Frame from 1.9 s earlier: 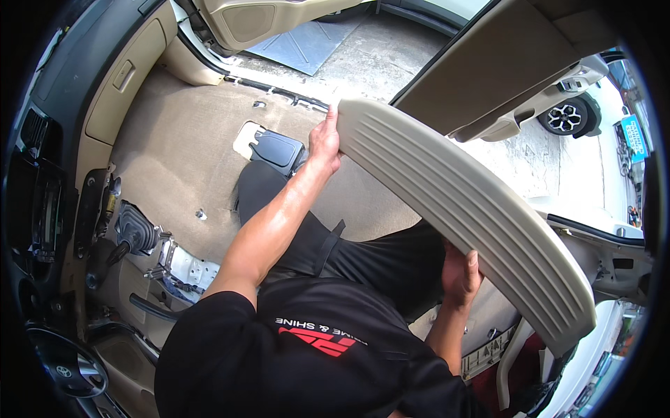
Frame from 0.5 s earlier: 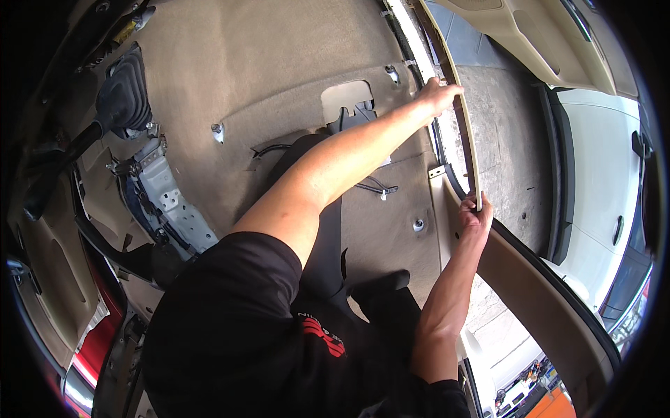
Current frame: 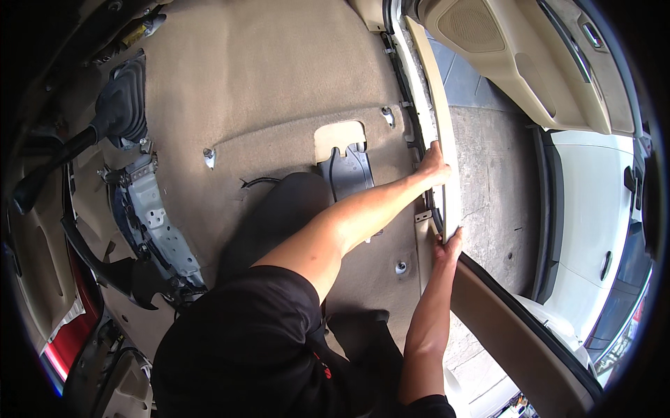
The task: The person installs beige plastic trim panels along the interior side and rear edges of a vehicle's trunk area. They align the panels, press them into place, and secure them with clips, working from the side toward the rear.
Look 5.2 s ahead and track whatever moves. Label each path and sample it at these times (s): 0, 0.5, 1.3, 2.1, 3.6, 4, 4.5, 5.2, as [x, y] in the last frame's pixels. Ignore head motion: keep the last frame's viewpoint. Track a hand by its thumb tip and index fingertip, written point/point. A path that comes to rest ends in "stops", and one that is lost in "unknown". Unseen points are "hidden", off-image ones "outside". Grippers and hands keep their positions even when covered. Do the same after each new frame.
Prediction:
beige ribbed door sill trim panel: [444, 125] [425, 131] [423, 126] [411, 115] [412, 127] [410, 138] [423, 140] [423, 141]
left hand: [450, 169]/[440, 151] [422, 166]/[415, 151] [419, 178]/[409, 181] [390, 65]/[378, 47] [384, 66]/[374, 47] [385, 62]/[387, 39] [404, 193]/[442, 198] [401, 191]/[441, 196]
right hand: [462, 229]/[451, 224] [451, 223]/[439, 223] [445, 218]/[442, 229] [413, 196]/[436, 164] [406, 194]/[435, 166] [398, 204]/[419, 194] [372, 224]/[384, 214] [371, 227]/[381, 218]

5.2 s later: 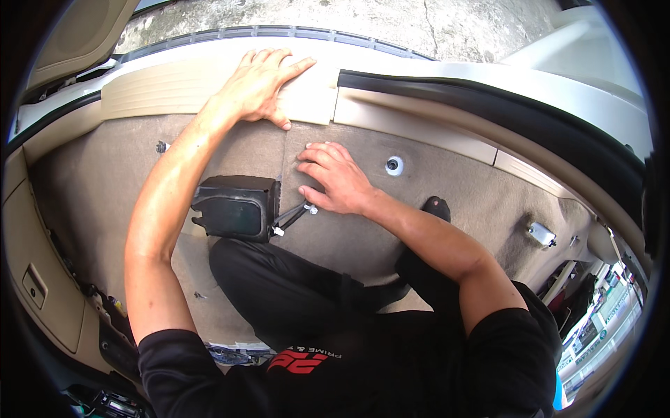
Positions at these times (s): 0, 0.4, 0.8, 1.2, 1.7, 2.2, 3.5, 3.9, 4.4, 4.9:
beige ribbed door sill trim panel: [204, 88] [208, 86] [214, 90] [222, 89] [239, 93] [238, 88] [211, 78] [207, 80] [207, 76] [248, 67]
left hand: [279, 122]/[310, 57] [284, 125]/[312, 59] [312, 107]/[313, 59] [311, 92]/[304, 54] [270, 45]/[254, 48] [273, 40]/[259, 48] [263, 126]/[286, 60] [265, 125]/[287, 62] [262, 121]/[285, 62] [247, 104]/[281, 46]
right hand: [304, 190]/[301, 168] [305, 186]/[302, 168] [332, 133]/[334, 127] [320, 130]/[324, 113] [322, 111]/[322, 85] [332, 101]/[333, 79] [326, 134]/[331, 94] [334, 125]/[340, 94] [327, 154]/[321, 133] [334, 164]/[333, 139]

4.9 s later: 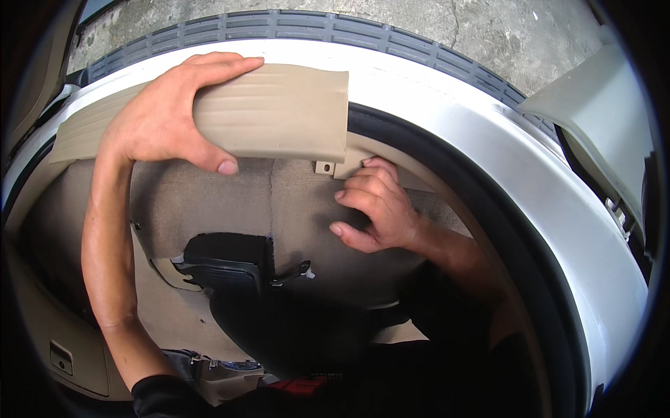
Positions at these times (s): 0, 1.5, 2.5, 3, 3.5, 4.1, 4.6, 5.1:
beige ribbed door sill trim panel: [201, 110] [150, 134] [161, 133] [170, 126] [252, 131] [142, 138] [156, 144] [168, 136]
left hand: [209, 170]/[250, 60] [252, 159]/[267, 80] [267, 129]/[263, 78] [257, 127]/[272, 79] [238, 158]/[263, 78] [234, 140]/[276, 47] [250, 162]/[280, 52] [266, 174]/[295, 57]
right hand: [335, 225]/[334, 197] [340, 209]/[341, 186] [194, 216]/[229, 204] [218, 143]/[237, 144] [250, 264]/[270, 261] [320, 229]/[319, 213] [324, 214]/[320, 202] [334, 211]/[326, 202]

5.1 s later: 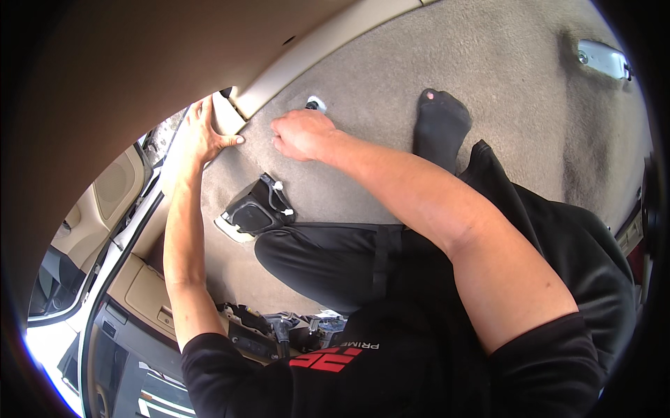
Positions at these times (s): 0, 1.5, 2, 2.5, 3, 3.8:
beige ribbed door sill trim panel: [176, 152] [186, 155] [184, 150] [207, 145] [207, 147] [213, 145]
left hand: [243, 144]/[208, 88] [216, 100]/[205, 94] [197, 101]/[202, 95] [190, 108]/[195, 103] [187, 111]/[191, 110] [203, 95]/[197, 106]
right hand: [280, 140]/[285, 138] [253, 160]/[245, 119] [240, 162]/[236, 119] [242, 161]/[230, 119] [240, 161]/[231, 120] [239, 141]/[240, 130]

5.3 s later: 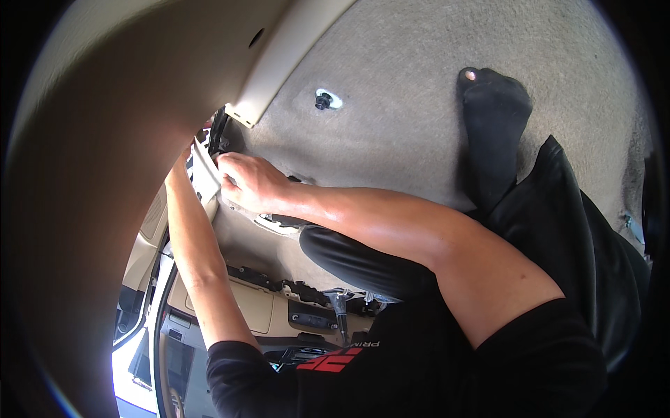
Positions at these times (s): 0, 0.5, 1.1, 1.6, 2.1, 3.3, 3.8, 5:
beige ribbed door sill trim panel: [205, 183] [212, 219] [240, 301] [255, 310] [250, 327] [250, 346] [246, 336] [194, 182]
small yellow plastic clip: hidden [183, 150] [202, 295] [222, 312] [245, 328] [262, 322] [266, 326] hidden
left hand: [199, 110]/[201, 113] [176, 154]/[180, 145] [198, 299]/[186, 295] [220, 312]/[201, 305] [232, 343]/[223, 326] [262, 357]/[236, 330] [254, 350]/[236, 321] [203, 201]/[203, 186]
right hand: [223, 182]/[227, 176] [235, 235]/[235, 228] [243, 300]/[212, 284] [229, 321]/[216, 314] [244, 334]/[233, 321] [261, 326]/[258, 319] [267, 330]/[264, 324] [169, 149]/[178, 111]

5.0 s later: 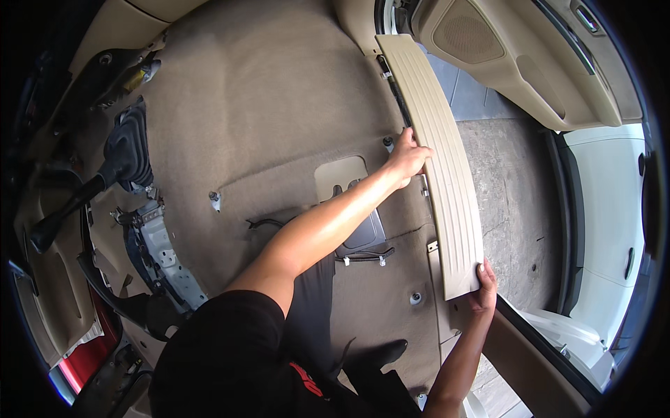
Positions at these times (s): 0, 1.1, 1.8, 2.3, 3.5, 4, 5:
beige ribbed door sill trim panel: [445, 155] [418, 141] [429, 143] [409, 139] [403, 137] [400, 135] [388, 164]
left hand: [433, 146]/[426, 132] [375, 70]/[368, 54] [381, 65]/[371, 48] [376, 81]/[366, 60] [385, 73]/[385, 49] [381, 80]/[384, 51] [342, 8]/[323, 14]
right hand: [480, 268]/[475, 254] [463, 222]/[452, 232] [481, 224]/[472, 240] [460, 228]/[452, 241] [449, 225]/[442, 238] [445, 226]/[438, 237] [465, 247]/[456, 266]

